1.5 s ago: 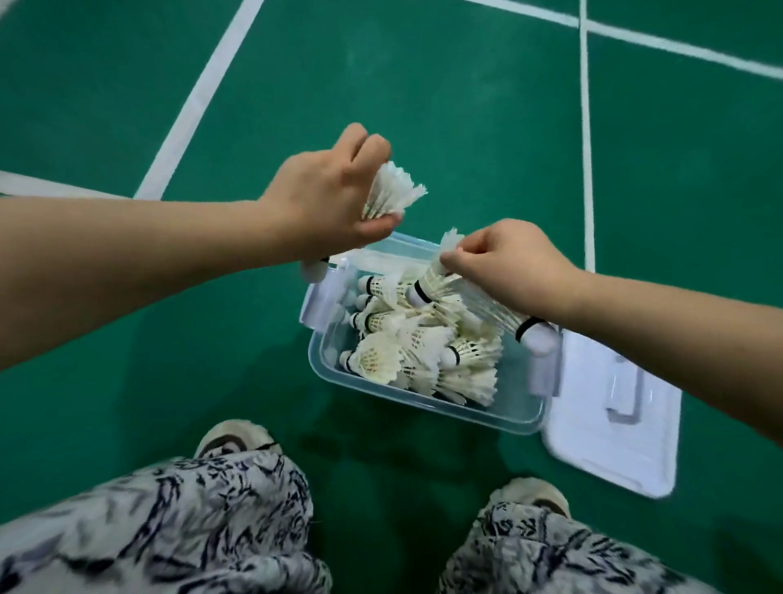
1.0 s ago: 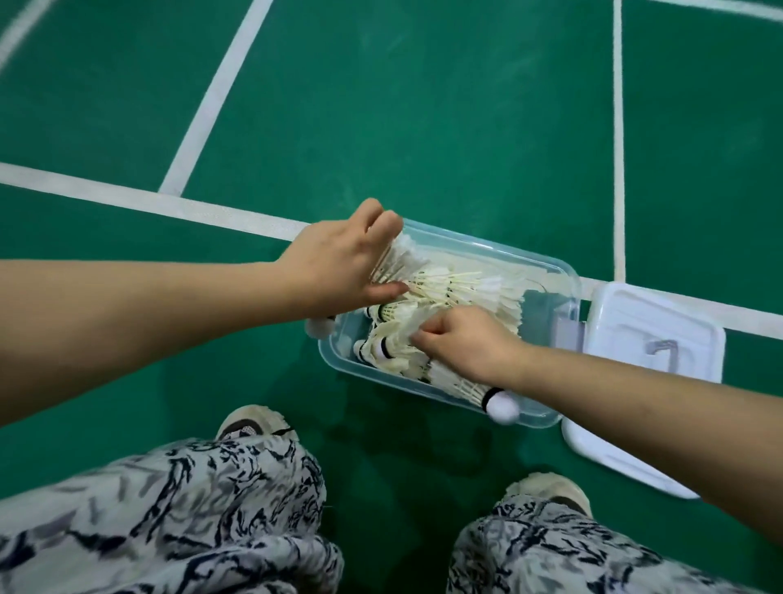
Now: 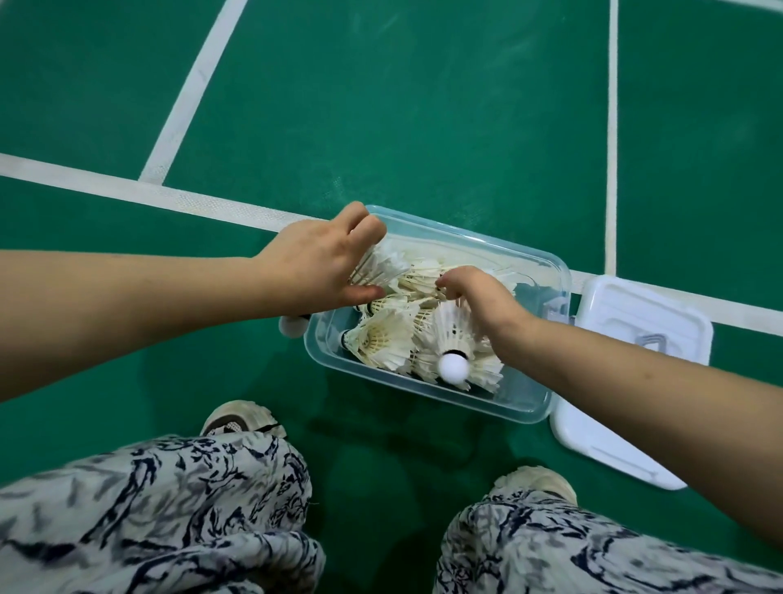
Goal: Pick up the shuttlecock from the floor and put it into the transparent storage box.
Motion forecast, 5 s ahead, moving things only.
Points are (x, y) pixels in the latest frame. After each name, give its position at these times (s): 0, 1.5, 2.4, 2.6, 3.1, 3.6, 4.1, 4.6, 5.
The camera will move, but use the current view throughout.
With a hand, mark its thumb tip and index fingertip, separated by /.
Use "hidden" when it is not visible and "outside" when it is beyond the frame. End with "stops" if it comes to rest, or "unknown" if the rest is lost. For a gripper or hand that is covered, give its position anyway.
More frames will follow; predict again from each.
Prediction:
stack of white feather shuttlecocks: (362, 277) (393, 294) (389, 295) (389, 291) (414, 306) (451, 328) (440, 327) (429, 330) (431, 327)
bunch of white feather shuttlecocks: (443, 333) (430, 348) (420, 351) (414, 349) (412, 348) (442, 362) stops
left hand: (380, 294)/(368, 238) (394, 318)/(426, 258) (430, 291)/(466, 259) (420, 269)/(467, 250) (438, 292)/(468, 287) (492, 342)/(517, 349) (451, 366)/(465, 264) (417, 370)/(436, 323) (436, 373)/(448, 340)
right hand: (440, 290)/(437, 294) (451, 288)/(464, 293) (427, 348)/(443, 321) (415, 358)/(436, 328) (415, 359)/(437, 308) (433, 377)/(417, 266) (473, 354)/(482, 314) (462, 387)/(462, 341) (443, 382)/(450, 347)

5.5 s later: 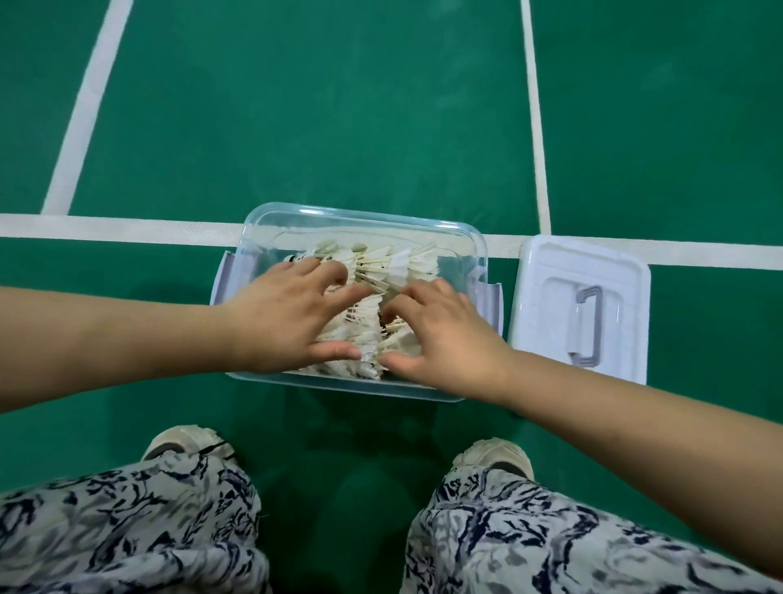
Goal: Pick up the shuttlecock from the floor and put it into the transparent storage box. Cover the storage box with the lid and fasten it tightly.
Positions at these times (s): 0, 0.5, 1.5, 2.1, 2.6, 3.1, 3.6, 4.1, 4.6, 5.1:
white box lid with gray handle: (580, 331) (580, 331) (633, 328) (482, 274) (348, 294) (364, 290) (358, 297) stops
left hand: (368, 346)/(370, 281) (508, 271)/(491, 244) (597, 304)/(638, 258) (468, 233)/(467, 231) (318, 263)/(324, 251) (356, 261)/(349, 221) (348, 268)/(318, 198) (328, 263)/(305, 202) (273, 246)/(230, 201) (243, 262)/(218, 302)
right hand: (377, 351)/(380, 315) (511, 258)/(499, 254) (638, 279)/(631, 309) (478, 231)/(500, 266) (383, 272)/(368, 263) (400, 274)/(405, 226) (388, 291)/(416, 238) (389, 271)/(422, 228) (430, 278)/(468, 222) (449, 285)/(481, 304)

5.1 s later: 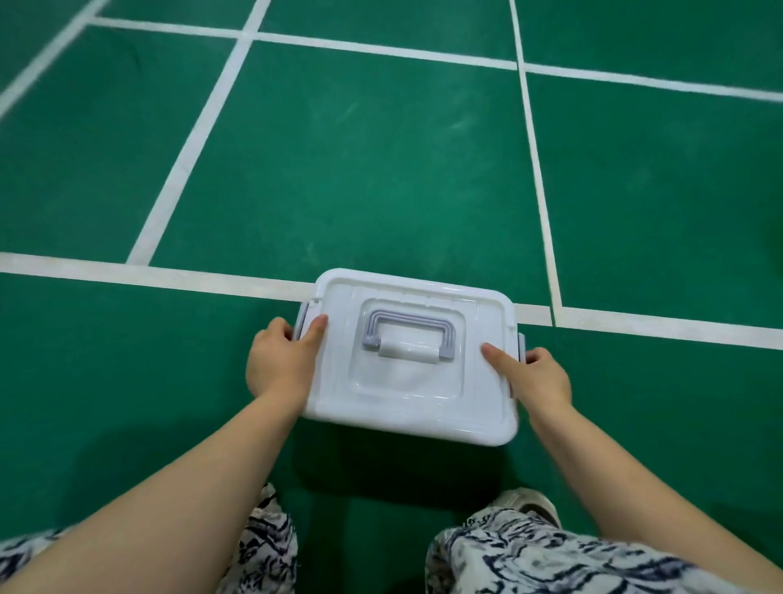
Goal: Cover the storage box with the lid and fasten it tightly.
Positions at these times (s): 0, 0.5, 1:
left hand: (316, 314)/(291, 347) (320, 315)/(318, 318) (311, 320)/(303, 325)
right hand: (486, 343)/(511, 362) (483, 347)/(485, 344) (485, 340)/(511, 335)

